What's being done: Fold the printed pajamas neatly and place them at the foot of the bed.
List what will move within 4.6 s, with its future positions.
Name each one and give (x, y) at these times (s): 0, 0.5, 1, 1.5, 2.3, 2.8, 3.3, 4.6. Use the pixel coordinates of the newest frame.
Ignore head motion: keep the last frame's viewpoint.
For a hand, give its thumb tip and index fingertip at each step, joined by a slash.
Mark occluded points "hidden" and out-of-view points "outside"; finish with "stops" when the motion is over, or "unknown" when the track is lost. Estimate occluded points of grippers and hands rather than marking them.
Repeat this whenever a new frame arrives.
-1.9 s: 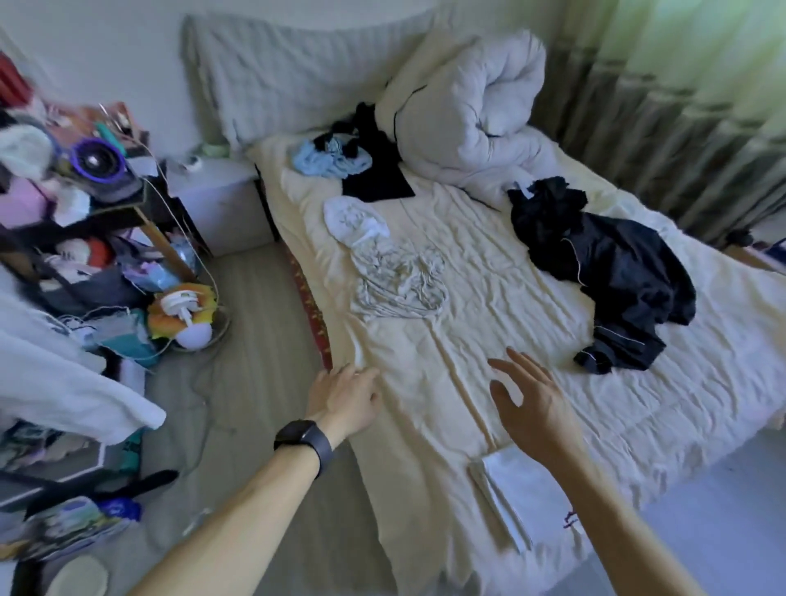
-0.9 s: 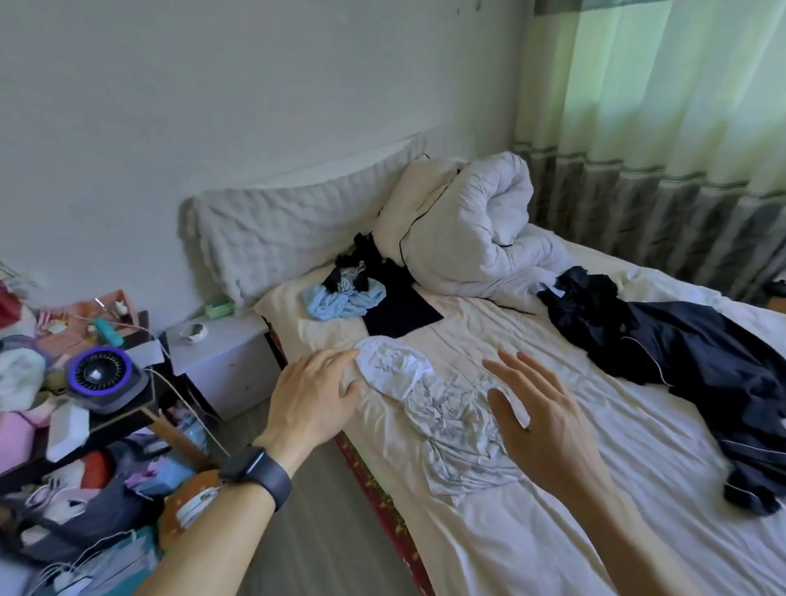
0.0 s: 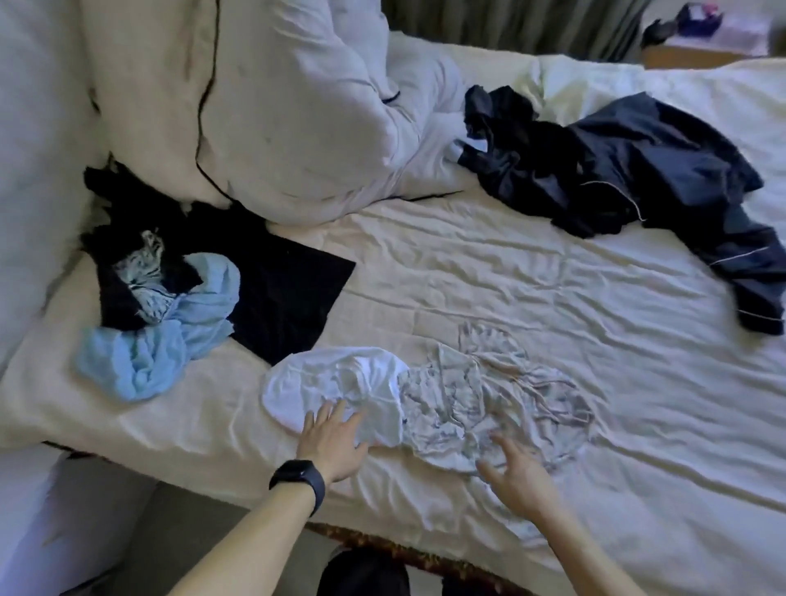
white printed pajama shirt: (494, 408) (492, 409) (494, 318) (332, 224) (183, 111) (234, 136) (275, 202) (250, 268)
left hand: (368, 434)/(365, 402) (368, 425)/(372, 386) (429, 293)/(429, 248) outside/(190, 19) outside outside outside (70, 101)/(110, 89)
right hand: (477, 455)/(491, 431) (474, 437)/(478, 440) (541, 293)/(551, 302) (400, 77)/(408, 75) outside outside outside (404, 239)/(415, 254)

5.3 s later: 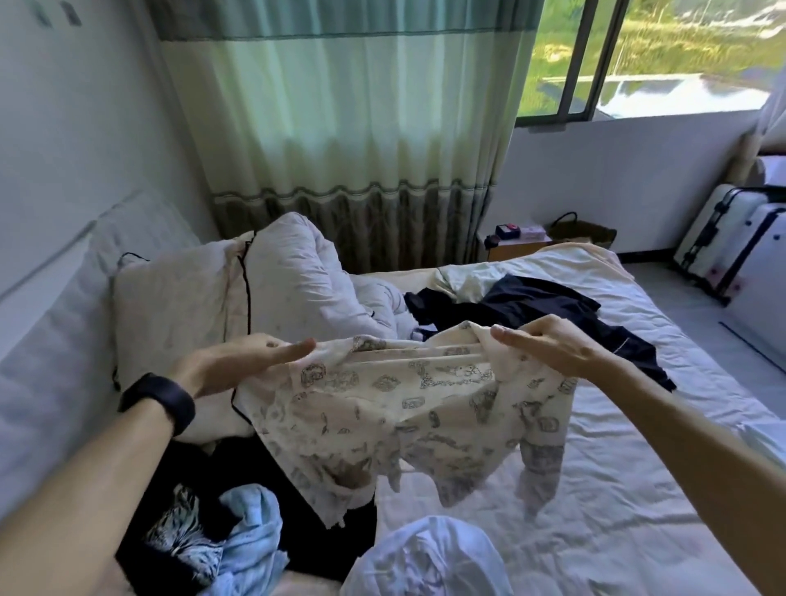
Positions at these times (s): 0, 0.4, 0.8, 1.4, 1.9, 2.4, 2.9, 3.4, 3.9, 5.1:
white printed pajama shirt: (411, 412) (371, 443) (398, 495) outside (411, 577) (418, 551) (420, 542) (419, 553) (422, 549) (460, 520)
left hand: (320, 345)/(318, 371) (316, 380)/(272, 389) (283, 451)/(273, 459) outside (327, 477)/(300, 492) (374, 464)/(364, 458) (378, 453)/(370, 459) (375, 487)/(365, 499) (404, 491)/(396, 487) (498, 520)/(479, 498)
right hand: (489, 328)/(530, 359) (501, 358)/(544, 383) (535, 411)/(560, 430) (628, 573)/outside (489, 456)/(522, 475) (439, 463)/(446, 454) (435, 443)/(440, 440) (441, 480)/(450, 494) (454, 490)/(453, 488) (651, 493)/(643, 488)

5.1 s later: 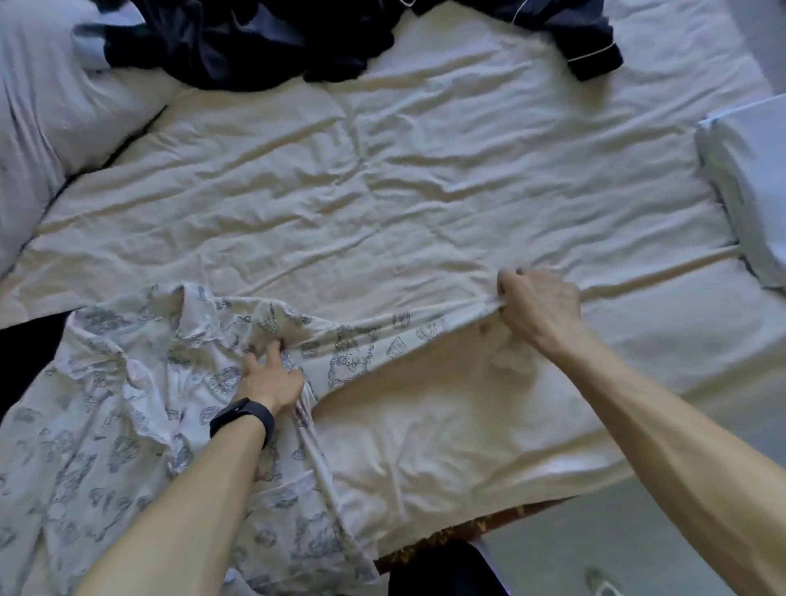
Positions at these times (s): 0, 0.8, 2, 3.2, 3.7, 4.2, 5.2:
white printed pajama shirt: (178, 442) (204, 422) (196, 418) (398, 342) (396, 353) (309, 450) (179, 499)
left hand: (293, 374)/(274, 342) (324, 314)/(315, 301) (306, 320)/(286, 285) (566, 236)/(550, 234) (564, 231)/(543, 221) (506, 246)/(497, 219) outside
right hand: (518, 295)/(509, 285) (480, 257)/(532, 226) (456, 310)/(474, 272) (573, 287)/(569, 301) (560, 284)/(568, 313) (543, 313)/(564, 317) outside

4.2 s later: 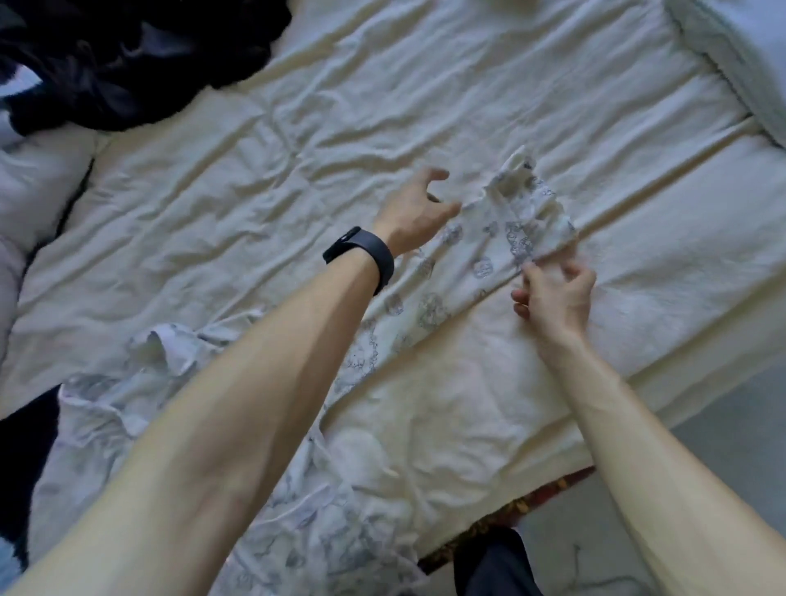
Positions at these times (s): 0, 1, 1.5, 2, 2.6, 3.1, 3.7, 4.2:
white printed pajama shirt: (301, 473) (199, 543) (202, 553) (203, 557) outside outside outside outside
left hand: (459, 200)/(446, 173) outside outside outside outside outside outside outside
right hand: (527, 264)/(554, 262) outside outside outside outside outside outside outside

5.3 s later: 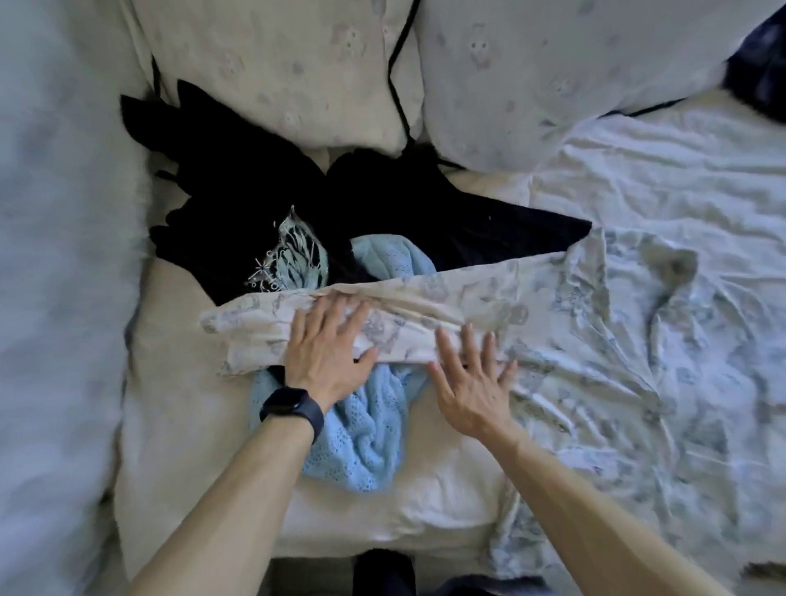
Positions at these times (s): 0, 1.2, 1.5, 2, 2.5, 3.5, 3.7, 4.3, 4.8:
white printed pajama shirt: (620, 381) (724, 383) outside outside (688, 428) (628, 407) (638, 396) (622, 374) (604, 383)
left hand: (379, 344)/(365, 298) (785, 403)/(751, 364) outside outside (748, 536)/(741, 516) (735, 312)/(703, 295) (735, 299)/(730, 297) (737, 359)/(743, 326) (630, 499)/(629, 452)
right hand: (431, 361)/(442, 324) outside outside outside (698, 538)/(694, 493) (733, 406)/(738, 408) (753, 393)/(743, 402) (764, 404)/(762, 419) (667, 364)/(678, 329)

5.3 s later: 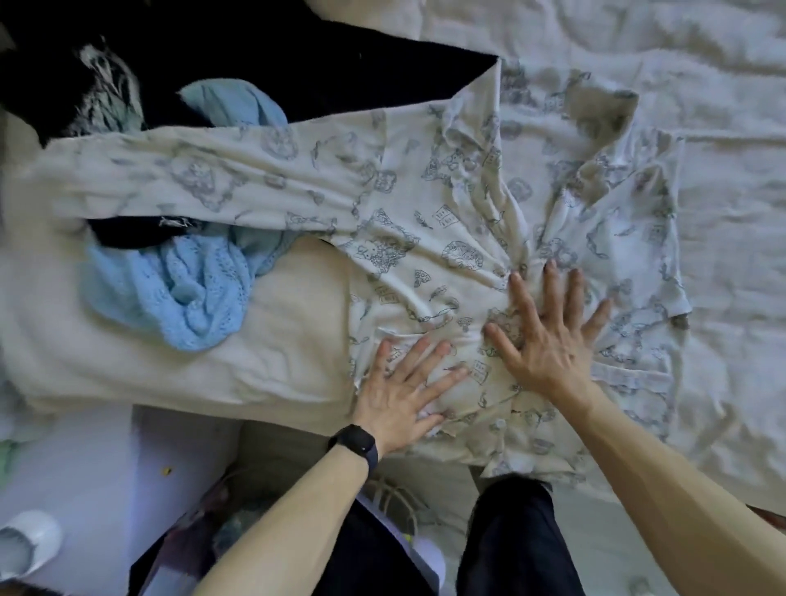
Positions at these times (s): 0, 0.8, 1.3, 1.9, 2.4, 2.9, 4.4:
white printed pajama shirt: (504, 276) (385, 208) (386, 198) (404, 289) (513, 324) (513, 327) (517, 318)
left hand: (443, 411)/(460, 364) (62, 199)/(65, 204) (48, 165)/(59, 176) (240, 324)/(268, 311) (436, 368)/(453, 314) (448, 381)/(466, 337) (397, 327)/(380, 292)
right hand: (492, 325)/(522, 275) (101, 153)/(95, 113) (94, 131)/(104, 102) (263, 228)/(201, 260) (591, 456)/(601, 456) (587, 487)/(617, 470) (552, 340)/(566, 321)

